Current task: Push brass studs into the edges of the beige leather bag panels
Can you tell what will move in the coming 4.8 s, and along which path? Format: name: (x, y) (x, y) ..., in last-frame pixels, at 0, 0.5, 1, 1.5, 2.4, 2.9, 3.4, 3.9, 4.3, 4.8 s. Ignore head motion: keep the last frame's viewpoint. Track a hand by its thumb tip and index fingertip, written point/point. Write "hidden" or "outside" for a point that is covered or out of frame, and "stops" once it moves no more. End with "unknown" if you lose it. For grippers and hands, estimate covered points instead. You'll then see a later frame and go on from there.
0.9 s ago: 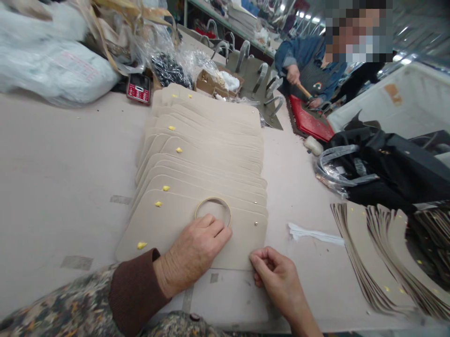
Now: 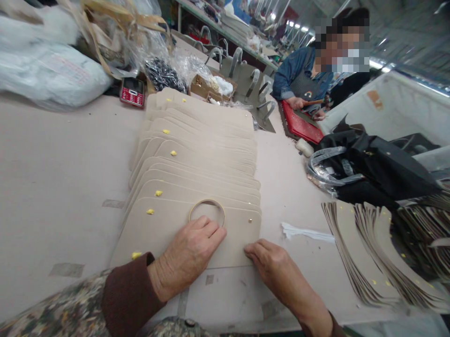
roll of yellow tape: (207, 218) (214, 225) (215, 238) (220, 239) (211, 232) (212, 231) (210, 230) (204, 227) (213, 238) (214, 241)
beige leather panel: (188, 234) (188, 234) (188, 234) (188, 234) (188, 234) (188, 234) (188, 234) (168, 255) (165, 261) (166, 266)
left hand: (217, 241)/(219, 244) (221, 243)/(234, 239) (227, 263)/(241, 241) (232, 262)/(233, 276) (222, 262)/(224, 263) (224, 259)/(224, 260) (222, 258)/(223, 259) (213, 246)/(217, 253) (224, 257)/(238, 250) (225, 265)/(237, 251)
right hand: (252, 253)/(246, 260) (242, 262)/(242, 274) (239, 260)/(226, 261) (242, 244)/(240, 251) (243, 230)/(241, 225) (248, 236)/(245, 236) (242, 228)/(240, 233) (245, 246)/(237, 248) (240, 254)/(234, 258) (240, 262)/(229, 267)

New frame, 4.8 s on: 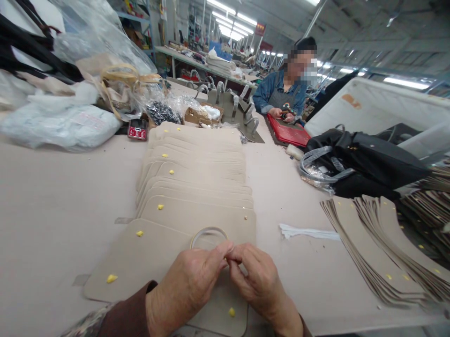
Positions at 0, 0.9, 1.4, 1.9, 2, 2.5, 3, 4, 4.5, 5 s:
roll of yellow tape: (210, 242) (214, 237) (213, 238) (213, 238) (213, 239) (214, 242) (217, 241) (216, 235) (217, 235) (216, 230)
beige leather panel: (195, 215) (195, 215) (195, 215) (195, 215) (195, 215) (191, 227) (189, 227) (189, 227) (189, 227) (187, 231)
left hand: (221, 263)/(231, 249) (227, 262)/(226, 264) (227, 265)/(226, 265) (227, 266)/(226, 265) (226, 266)/(226, 266) (228, 260)/(242, 245) (228, 257)/(234, 258) (230, 258)/(228, 260) (230, 259)/(229, 261) (226, 245)/(239, 234)
right hand: (235, 259)/(226, 265) (247, 245)/(247, 252) (246, 245)/(245, 244) (249, 249)/(245, 251) (248, 246)/(243, 248) (247, 251)/(241, 250) (243, 256)/(236, 261) (246, 230)/(246, 230) (246, 232)/(243, 236) (244, 250)/(241, 254)

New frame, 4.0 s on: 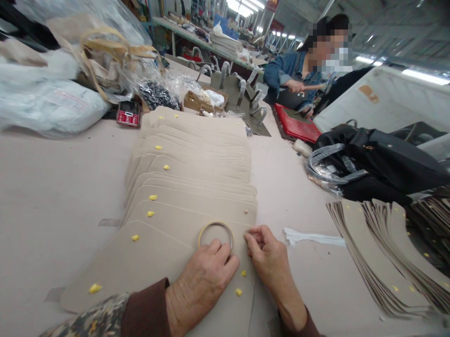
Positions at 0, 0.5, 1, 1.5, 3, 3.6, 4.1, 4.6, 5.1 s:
roll of yellow tape: (216, 240) (216, 240) (216, 241) (217, 246) (210, 236) (215, 236) (220, 246) (219, 239) (216, 229)
beige leather panel: (186, 230) (186, 230) (183, 235) (173, 243) stops
left hand: (229, 266)/(228, 270) (229, 268)/(228, 270) (228, 259)/(243, 247) (231, 268)/(238, 261) (224, 259)/(223, 263) (229, 257)/(229, 264) (236, 268)/(245, 245) (233, 253)/(234, 265) (228, 252)/(229, 255)
right hand: (248, 236)/(249, 235) (249, 239)/(245, 242) (246, 260)/(243, 264) (243, 265)/(236, 270) (246, 247)/(248, 238) (243, 249)/(241, 255) (246, 266)/(236, 264) (244, 250)/(241, 257) (247, 226)/(245, 232)

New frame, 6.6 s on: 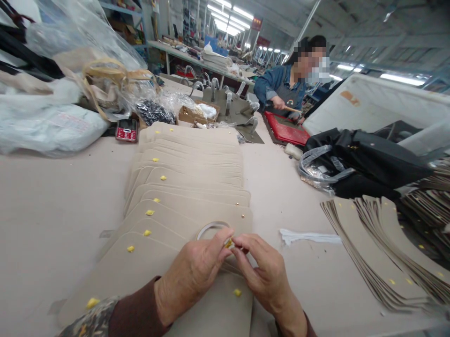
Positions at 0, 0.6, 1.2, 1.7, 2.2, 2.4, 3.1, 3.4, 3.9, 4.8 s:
left hand: (228, 251)/(234, 232) (231, 248)/(233, 258) (220, 250)/(222, 257) (219, 248)/(222, 255) (220, 249)/(223, 256) (223, 246)/(230, 250) (228, 255)/(233, 251) (228, 243)/(230, 256) (227, 249)/(228, 254) (225, 249)/(226, 252)
right hand: (240, 251)/(232, 248) (241, 242)/(240, 249) (244, 240)/(246, 247) (243, 247)/(242, 242) (242, 249)/(238, 253) (242, 251)/(240, 260) (240, 253)/(234, 258) (239, 247)/(237, 252) (243, 228)/(243, 234) (243, 228)/(241, 234)

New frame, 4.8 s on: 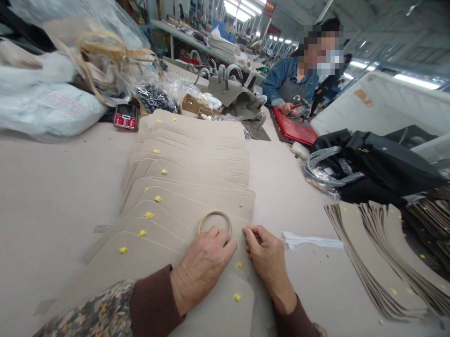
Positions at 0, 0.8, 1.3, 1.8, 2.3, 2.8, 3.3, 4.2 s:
roll of yellow tape: (214, 228) (207, 216) (216, 224) (219, 232) (220, 230) (203, 228) (202, 228) (210, 227)
beige leather panel: (187, 217) (181, 219) (175, 222) stops
left hand: (226, 251)/(228, 254) (219, 231)/(222, 234) (229, 238)/(236, 234) (231, 249)/(238, 239) (230, 247)/(232, 256) (214, 245)/(217, 252) (212, 245)/(216, 251) (221, 244)/(232, 242)
right hand: (246, 229)/(243, 234) (244, 243)/(243, 253) (249, 246)/(243, 248) (244, 248)/(235, 253) (245, 232)/(245, 237) (241, 238)/(241, 244) (239, 242)/(235, 245) (238, 253)/(236, 263)

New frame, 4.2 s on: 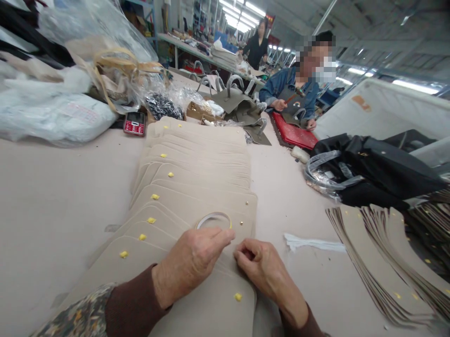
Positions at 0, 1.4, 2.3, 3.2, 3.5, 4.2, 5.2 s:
left hand: (225, 243)/(235, 241) (231, 236)/(231, 244) (228, 241)/(230, 249) (228, 247)/(228, 249) (229, 246)/(228, 248) stops
right hand: (240, 253)/(238, 263) (245, 233)/(241, 225) (240, 242)/(238, 248) (244, 225)/(243, 234) (244, 224)/(242, 232) (244, 228)/(240, 231) (246, 229)/(242, 228)

